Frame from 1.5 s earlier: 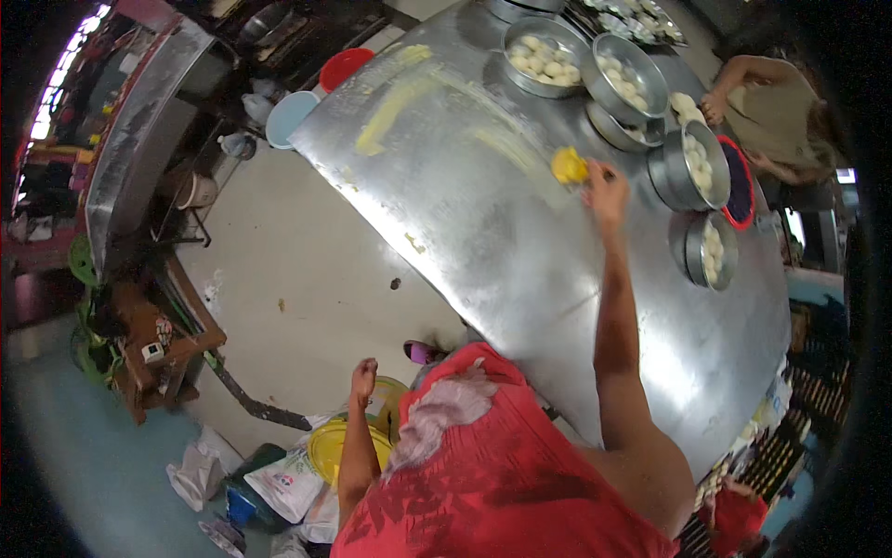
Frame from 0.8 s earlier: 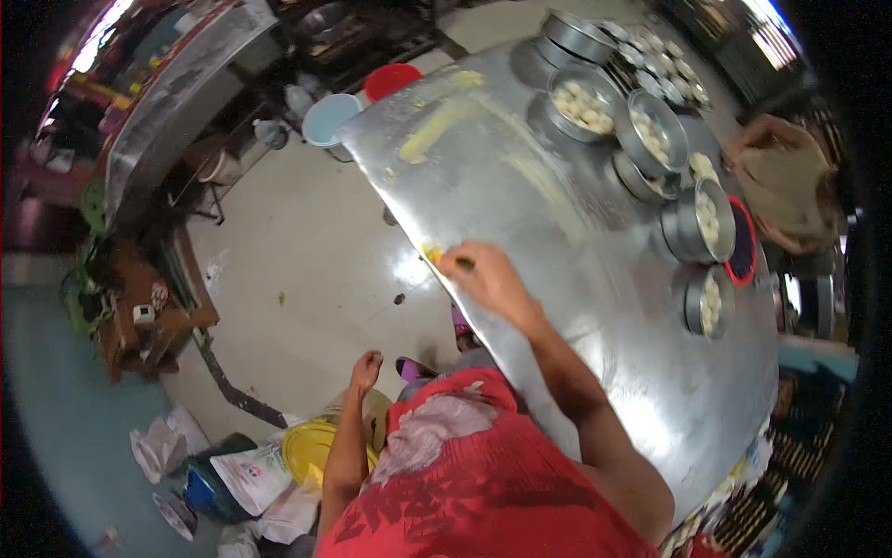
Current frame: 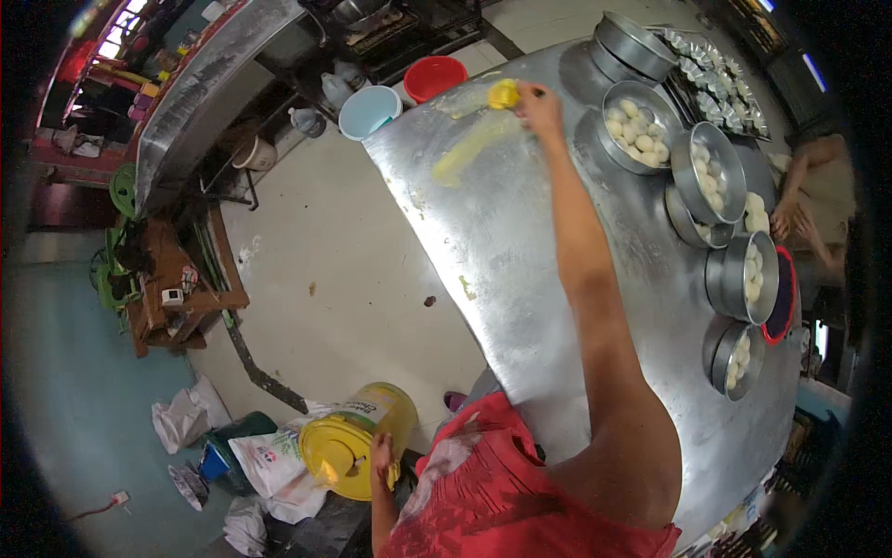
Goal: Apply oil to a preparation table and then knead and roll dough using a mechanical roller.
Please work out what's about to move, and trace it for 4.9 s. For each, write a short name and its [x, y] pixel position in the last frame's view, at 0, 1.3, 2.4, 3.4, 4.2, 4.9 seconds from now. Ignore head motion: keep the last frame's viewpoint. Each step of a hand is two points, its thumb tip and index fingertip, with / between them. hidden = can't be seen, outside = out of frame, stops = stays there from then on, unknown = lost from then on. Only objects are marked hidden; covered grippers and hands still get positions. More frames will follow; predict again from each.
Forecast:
yellow pastry brush: [510, 93] [616, 406] [682, 438] [659, 462] [670, 464] [612, 532]
left hand: [387, 436]/[390, 436] [411, 438]/[412, 436] [457, 474]/[456, 466] [461, 500]/[461, 494] [493, 494]/[490, 485] [491, 489]/[487, 483]
right hand: [517, 84]/[519, 93] [632, 396]/[632, 397] [662, 449]/[664, 442] [665, 473]/[657, 469] [667, 469]/[665, 463] [627, 531]/[625, 527]

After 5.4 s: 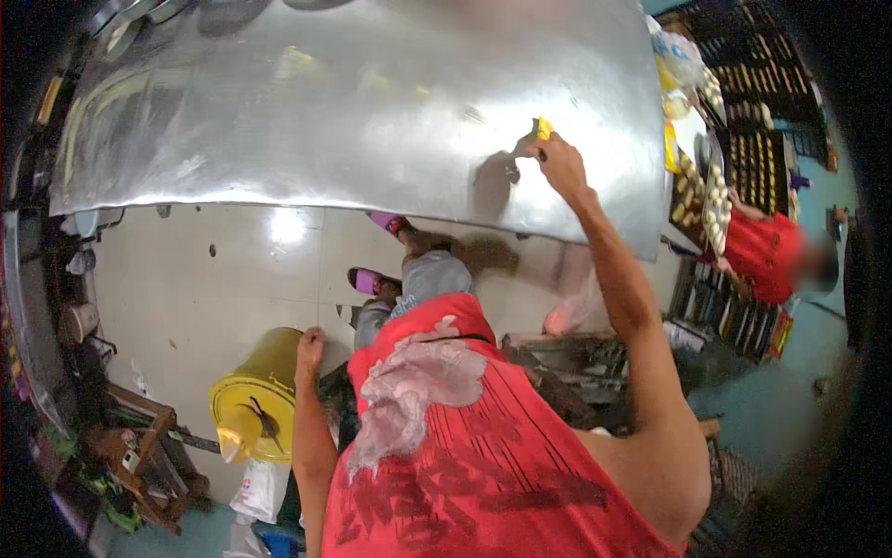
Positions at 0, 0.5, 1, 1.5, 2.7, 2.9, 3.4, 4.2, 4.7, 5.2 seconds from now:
yellow pastry brush: [542, 133] [460, 154] [587, 148] [392, 91] [519, 88] [555, 139] [522, 181] [402, 69] [186, 42] [288, 71]
left hand: [321, 330]/[320, 326] [324, 339]/[323, 340] [341, 324]/[340, 322] [309, 262]/[310, 261] [305, 255]/[308, 254] [311, 301]/[313, 298] [314, 225]/[314, 227] [239, 337]/[244, 338] [193, 291]/[199, 289] [174, 303]/[181, 301]
right hand: [526, 165]/[524, 167] [442, 177]/[438, 177] [592, 143]/[587, 149] [383, 113]/[376, 107] [537, 87]/[527, 88] [551, 164]/[554, 170] [496, 196]/[493, 197] [408, 48]/[415, 53] [187, 34]/[196, 37] [289, 57]/[301, 53]

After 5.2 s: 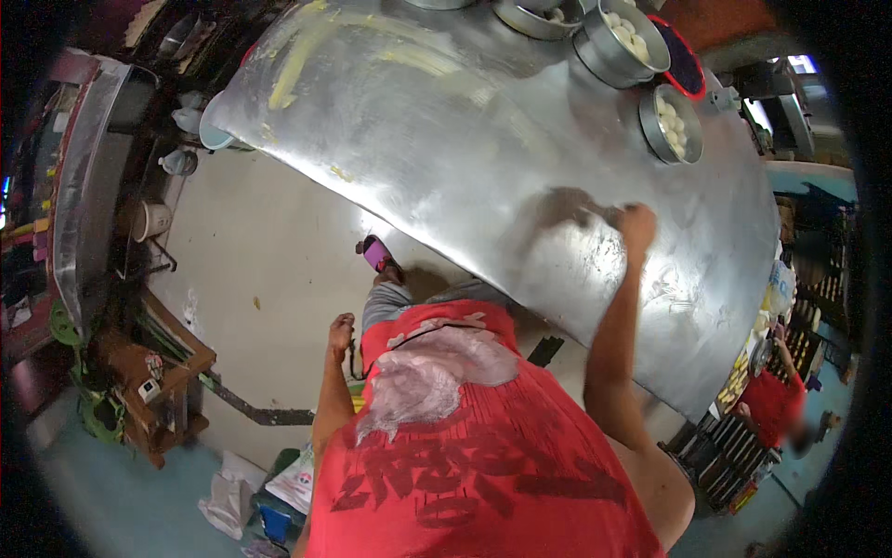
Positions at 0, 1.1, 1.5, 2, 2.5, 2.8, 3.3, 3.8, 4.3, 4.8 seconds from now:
yellow pastry brush: [608, 215] [481, 225] [679, 280] [610, 326] [676, 300] [707, 359] [701, 376] [654, 269] [531, 267] [361, 174]
left hand: [348, 319]/[353, 317] [367, 268]/[368, 267] [414, 277]/[412, 273] [421, 309]/[425, 308] [471, 327]/[471, 323] [520, 347]/[516, 343] [533, 350]/[525, 345] [502, 370]/[494, 365] [433, 403]/[434, 400] [380, 363]/[383, 361]
right hand: [618, 208]/[624, 209] [499, 239]/[496, 235] [698, 279]/[696, 282] [610, 336]/[605, 333] [683, 309]/[677, 303] [713, 368]/[707, 365] [711, 367]/[707, 370] [656, 271]/[653, 266] [543, 259]/[532, 260] [374, 158]/[370, 165]

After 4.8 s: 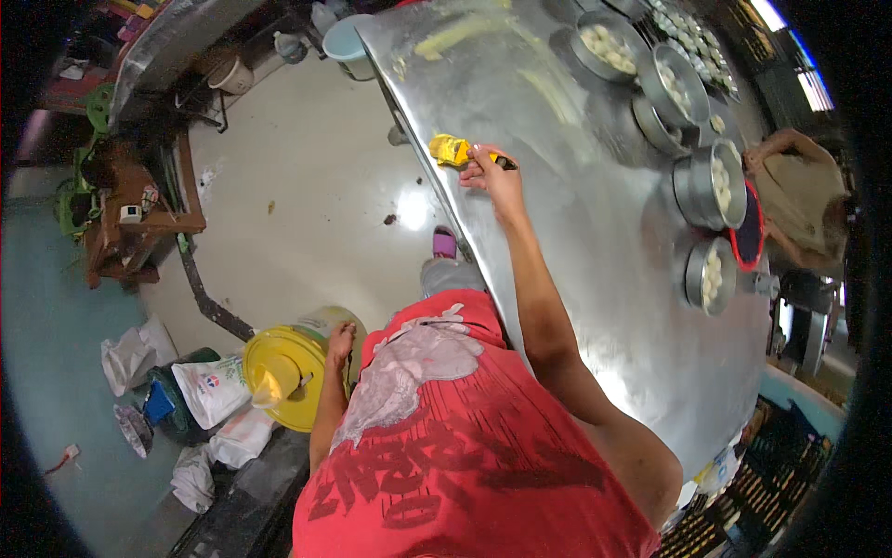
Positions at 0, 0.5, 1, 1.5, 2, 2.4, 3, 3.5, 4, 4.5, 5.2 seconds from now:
yellow pastry brush: [460, 152] [401, 70] [508, 68] [528, 148] [563, 163] [621, 323] outside [570, 193] [541, 202] [608, 225] [574, 60]
left hand: [351, 324]/[353, 323] [319, 287]/[322, 291] [302, 163]/[304, 171] [326, 81]/[327, 84] [353, 172]/[355, 172] [378, 151]/[380, 155] [329, 143]/[335, 143] [390, 36]/[393, 46] [590, 23]/[585, 44] [532, 12]/[530, 16] [363, 83]/[365, 69]
right hand: [479, 146]/[470, 150] [412, 49]/[408, 56] [510, 42]/[504, 48] [512, 96]/[516, 98] [600, 144]/[592, 149] [660, 283]/[655, 290] outside [588, 146]/[579, 149] [590, 168]/[576, 172] [646, 175]/[633, 179] [587, 41]/[584, 47]

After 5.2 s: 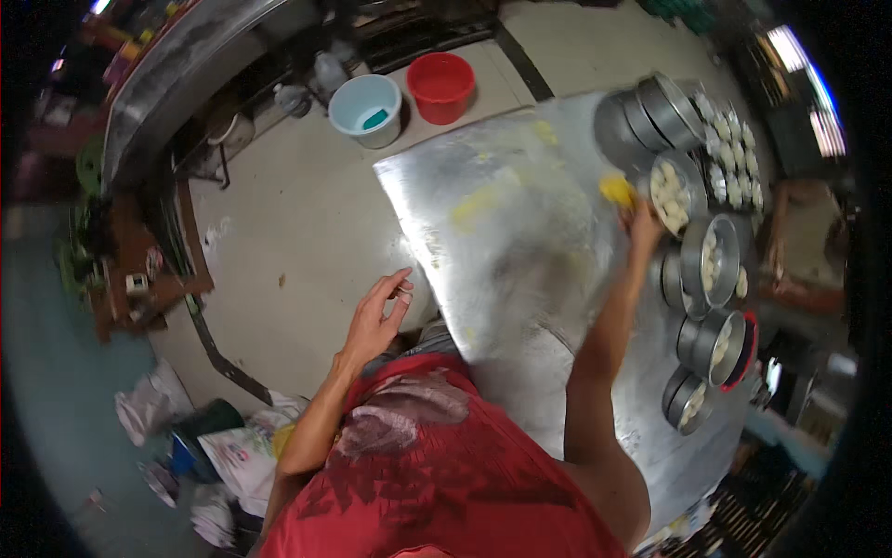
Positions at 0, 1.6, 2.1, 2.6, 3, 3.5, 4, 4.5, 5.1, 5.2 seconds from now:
yellow pastry brush: [620, 194] [265, 456] [295, 470] [295, 470] hidden hidden hidden hidden hidden hidden
left hand: [407, 296]/[407, 269] [379, 420]/[381, 417] [337, 407]/[340, 403] [261, 391]/[259, 388] [215, 367]/[217, 367] [198, 360]/[202, 360] [166, 353]/[169, 352] [166, 339]/[170, 340] [155, 336]/[159, 337] [157, 342]/[159, 341]
right hand: [644, 198]/[638, 202] [233, 479]/[235, 474] [250, 301]/[244, 287] [273, 271]/[278, 272] [213, 261]/[219, 257] [180, 276]/[185, 276] [180, 271]/[182, 269] [183, 253]/[183, 252] [183, 259]/[184, 257] [189, 254]/[189, 253]

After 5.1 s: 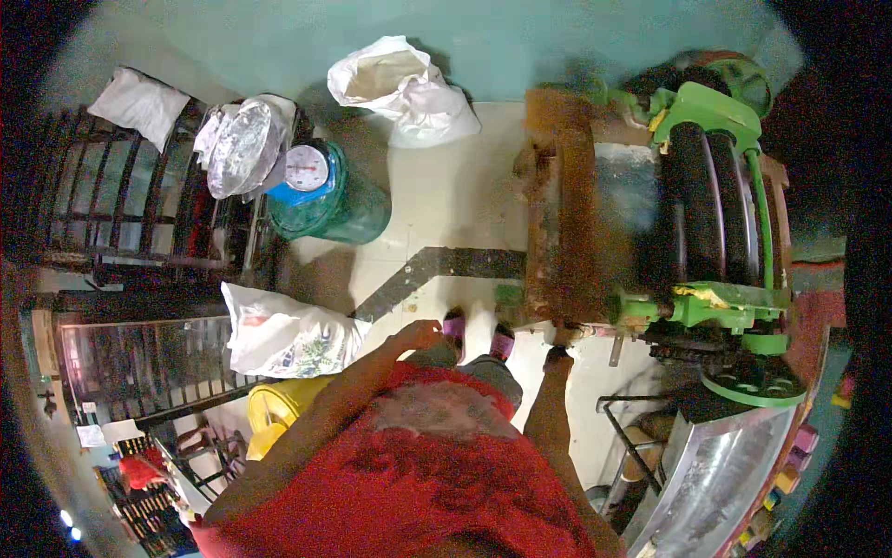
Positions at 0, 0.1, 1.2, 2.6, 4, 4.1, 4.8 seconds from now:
left hand: [443, 333]/[442, 331] [437, 324]/[438, 320] [286, 207]/[289, 204] outside outside outside [614, 550]/[625, 551]
right hand: [550, 353]/[551, 357] [550, 364]/[550, 367] [445, 312]/[451, 315] [440, 499]/[436, 496] outside [629, 553]/outside outside

